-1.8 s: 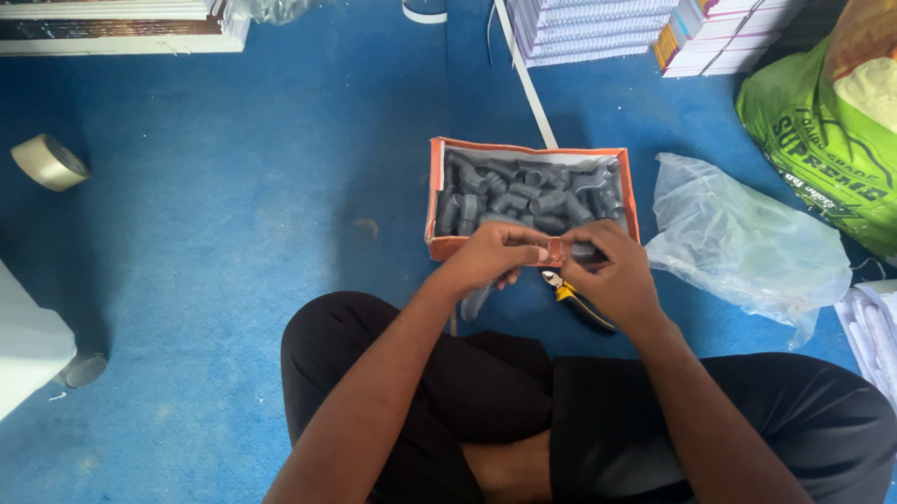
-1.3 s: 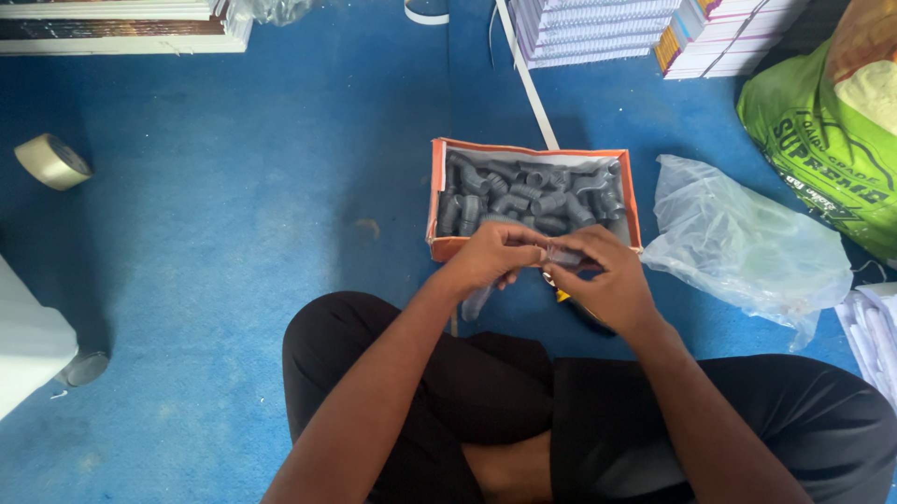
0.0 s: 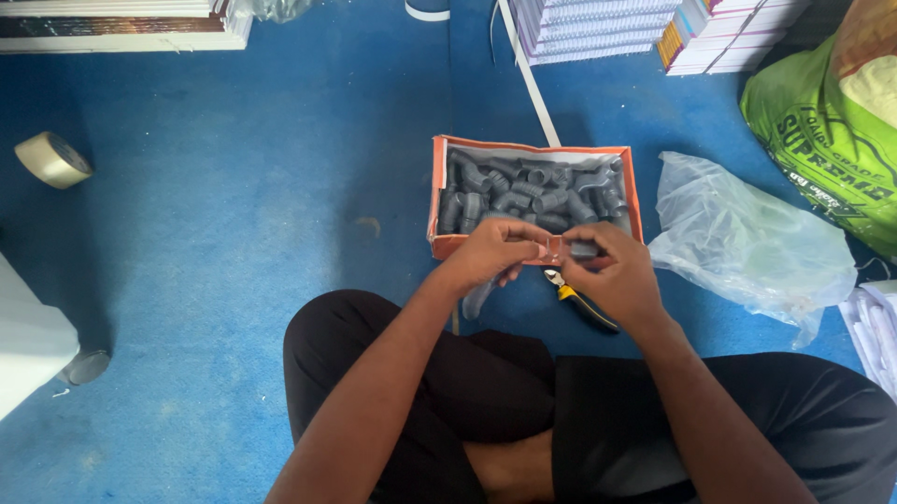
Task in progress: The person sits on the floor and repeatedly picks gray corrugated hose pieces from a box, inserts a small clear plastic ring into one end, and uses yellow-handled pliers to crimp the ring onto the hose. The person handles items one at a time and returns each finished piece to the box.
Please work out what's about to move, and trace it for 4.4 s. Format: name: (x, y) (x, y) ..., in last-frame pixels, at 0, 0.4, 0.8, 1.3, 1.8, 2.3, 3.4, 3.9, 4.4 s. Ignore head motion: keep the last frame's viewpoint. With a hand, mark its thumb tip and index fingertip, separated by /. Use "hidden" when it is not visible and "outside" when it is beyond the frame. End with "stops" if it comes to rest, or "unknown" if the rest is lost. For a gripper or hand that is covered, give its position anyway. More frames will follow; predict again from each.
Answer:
short gray coiled hose piece: (583, 251) (568, 258) (568, 264) (580, 255) (587, 252) (565, 260) (582, 259) (572, 268) (571, 270)
left hand: (541, 249)/(551, 241) (546, 257)/(550, 242) (551, 264)/(555, 248) (549, 255)/(552, 237) (540, 251)/(547, 232) (545, 264)/(550, 245) (537, 256)/(547, 236) (544, 264)/(551, 242) (553, 267)/(555, 249)
right hand: (562, 260)/(565, 235) (551, 274)/(550, 238) (550, 276)/(546, 249) (557, 263)/(559, 239) (565, 260)/(562, 234) (550, 281)/(545, 243) (557, 265)/(558, 242) (552, 279)/(547, 244) (553, 282)/(546, 252)

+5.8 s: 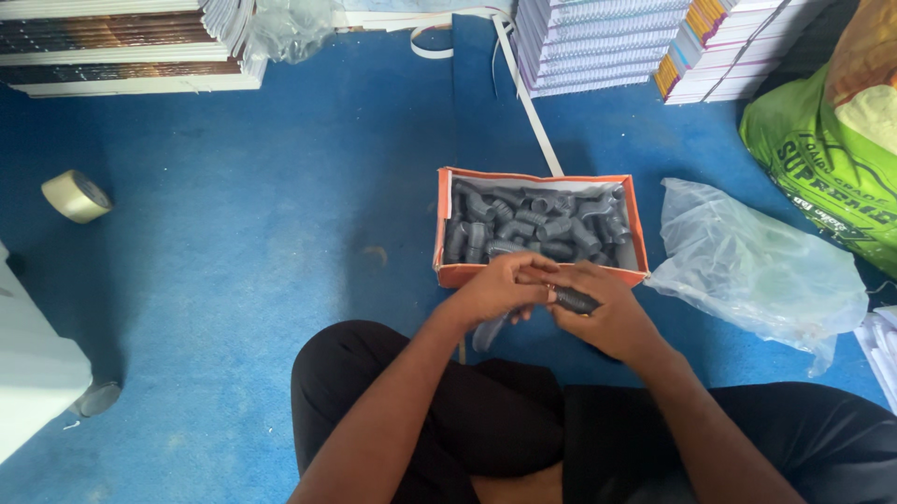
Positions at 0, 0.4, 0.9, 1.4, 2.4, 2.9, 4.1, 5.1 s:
right hand: (553, 313)/(546, 276) (558, 306)/(552, 275) (561, 293)/(562, 270) (561, 305)/(556, 273) (556, 305)/(554, 274) (561, 299)/(561, 270) (555, 296)/(557, 271) (551, 307)/(545, 272)

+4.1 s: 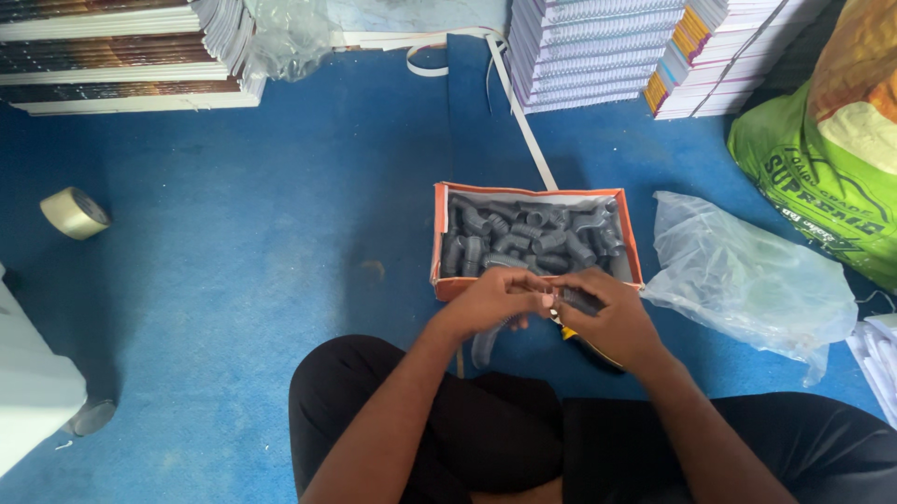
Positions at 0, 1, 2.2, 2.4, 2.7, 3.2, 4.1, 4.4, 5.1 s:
long gray coiled hose: (492, 330) (500, 326) (500, 303) (496, 296) stops
short gray coiled hose piece: (580, 301) (567, 305) (551, 262) (549, 255) (540, 242) (537, 237) (530, 234) (539, 235) (548, 239)
yellow and black pliers: (575, 335) (575, 335) (575, 335) (575, 335) (580, 332) (575, 327) (556, 305) (556, 302) (549, 307)
left hand: (548, 301)/(551, 296) (547, 298)/(550, 282) (529, 267)/(532, 268) (521, 256)/(523, 255) (511, 245)/(515, 248) (504, 242)/(510, 244) (504, 242)/(508, 242) (512, 245)/(515, 246) (518, 247)/(517, 254)
right hand: (552, 308)/(553, 283) (548, 319)/(542, 285) (572, 281)/(584, 264) (576, 305)/(585, 307) (587, 364)/(600, 347) (575, 346)/(593, 339) (570, 303)/(545, 329) (575, 301)/(544, 322) (563, 323)/(531, 330)

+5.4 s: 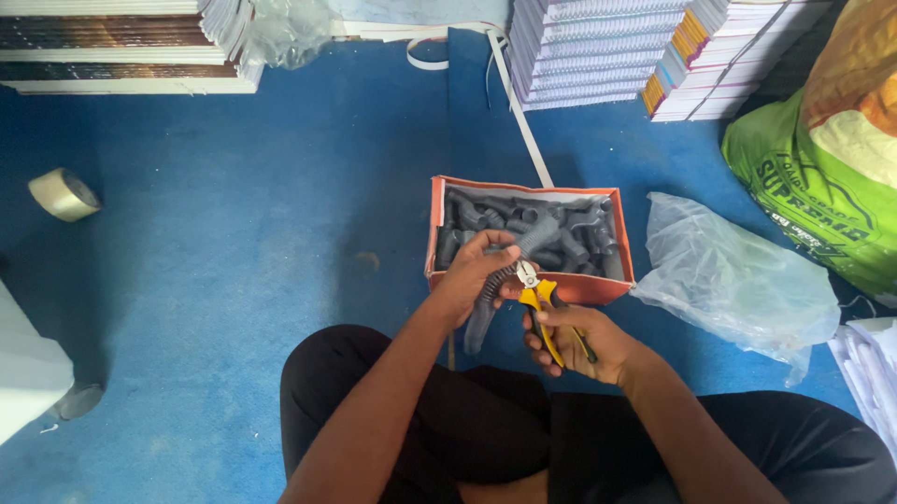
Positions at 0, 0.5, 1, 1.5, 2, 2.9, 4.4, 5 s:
long gray coiled hose: (489, 291) (490, 292) (490, 291) (485, 298) (481, 300) (482, 300) (512, 292) (505, 282)
short gray coiled hose piece: (538, 234) (534, 226) (531, 227) (504, 227) (496, 201) stops
yellow and black pliers: (544, 304) (545, 302) (543, 301) (538, 301) (544, 309) (547, 314) (548, 322) (548, 322)
left hand: (514, 246)/(515, 242) (516, 245)/(532, 244) (514, 246)/(524, 241) (508, 261)/(520, 250) (501, 252)/(508, 246) (505, 250)/(511, 245) (539, 263)/(537, 293) (538, 280)/(542, 263)
right hand: (540, 314)/(531, 328) (536, 310)/(533, 321) (529, 313)/(533, 327) (528, 312)/(519, 318) (537, 331)/(539, 327) (561, 343)/(556, 300) (554, 290)/(556, 278) (545, 295)/(545, 284)

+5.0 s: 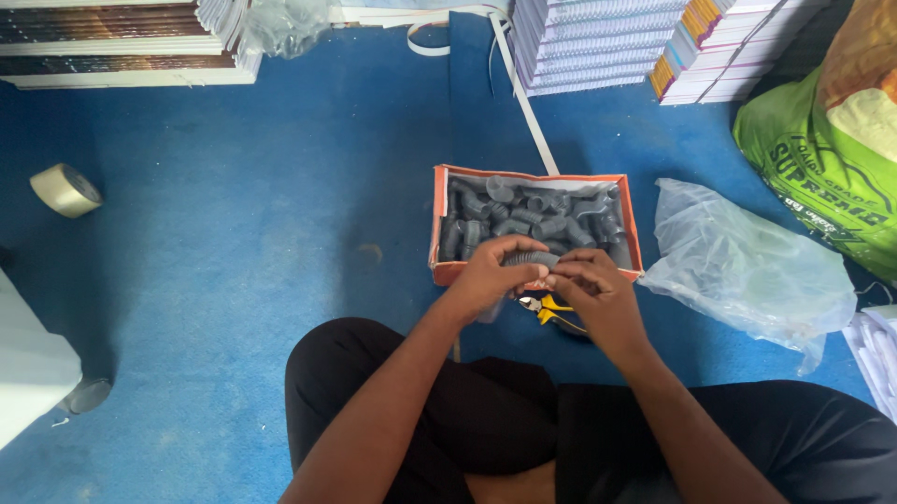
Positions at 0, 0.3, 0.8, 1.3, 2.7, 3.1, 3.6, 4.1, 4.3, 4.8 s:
long gray coiled hose: (510, 272) (509, 275) (507, 274) (506, 275) (502, 289) stops
left hand: (544, 270)/(548, 252) (548, 270)/(551, 258) (542, 265)/(545, 259) (542, 268)/(542, 270) (542, 259)/(550, 264) stops
right hand: (551, 284)/(551, 273) (557, 280)/(553, 273) (577, 263)/(568, 264) (564, 274)/(556, 272) (566, 279)/(569, 255) (559, 285)/(561, 257) (547, 293)/(547, 266) (556, 285)/(560, 262) (563, 279)/(567, 255) (556, 289)/(556, 259)

